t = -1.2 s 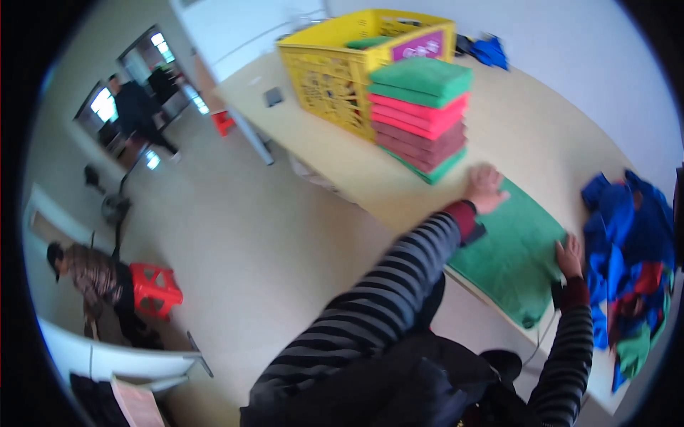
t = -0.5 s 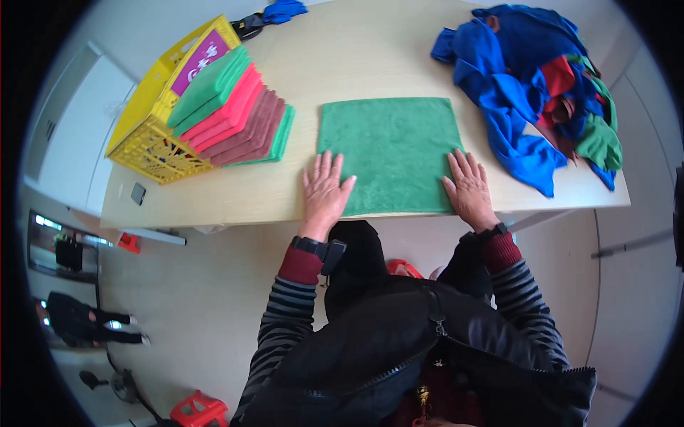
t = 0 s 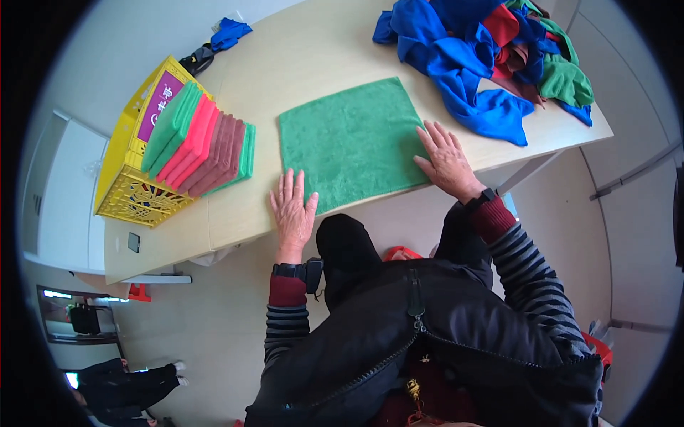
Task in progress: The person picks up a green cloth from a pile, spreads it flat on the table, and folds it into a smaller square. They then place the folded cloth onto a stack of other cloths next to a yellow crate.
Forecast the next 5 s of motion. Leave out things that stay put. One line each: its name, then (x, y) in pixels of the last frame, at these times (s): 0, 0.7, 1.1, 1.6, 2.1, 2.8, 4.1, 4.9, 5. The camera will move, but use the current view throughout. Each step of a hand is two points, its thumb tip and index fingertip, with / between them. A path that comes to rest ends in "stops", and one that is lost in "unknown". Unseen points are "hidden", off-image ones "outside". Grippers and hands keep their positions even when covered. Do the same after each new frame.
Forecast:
green cloth: (352, 144) (352, 144) (352, 144) (352, 144) (352, 144) (352, 144) (351, 171) (353, 149) (352, 149)
left hand: (317, 195)/(299, 172) (327, 177)/(316, 156) (401, 119)/(395, 99) (403, 95)/(391, 76) (343, 117)/(330, 100) (337, 142)/(323, 124) (298, 238)/(302, 227) (288, 151)/(285, 156) (287, 153)/(284, 158)
right hand: (417, 158)/(420, 129) (393, 159)/(396, 130) (394, 178)/(395, 148) (395, 179)/(396, 149) (398, 176)/(397, 147) (408, 169)/(404, 143) (446, 197)/(429, 180) (405, 111)/(411, 119) (404, 110)/(410, 119)

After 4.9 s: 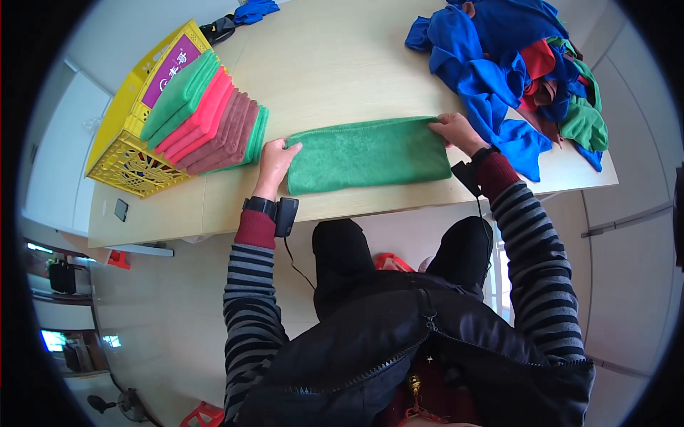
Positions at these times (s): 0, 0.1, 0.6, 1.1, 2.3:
left hand: (300, 144)/(296, 148) (299, 145)/(294, 150) (301, 170)/(289, 157) (296, 182)/(287, 163) (341, 170)/(328, 147)
right hand: (428, 125)/(432, 134) (427, 124)/(431, 134) (445, 148)/(447, 138) (447, 165)/(444, 148) (375, 168)/(380, 142)

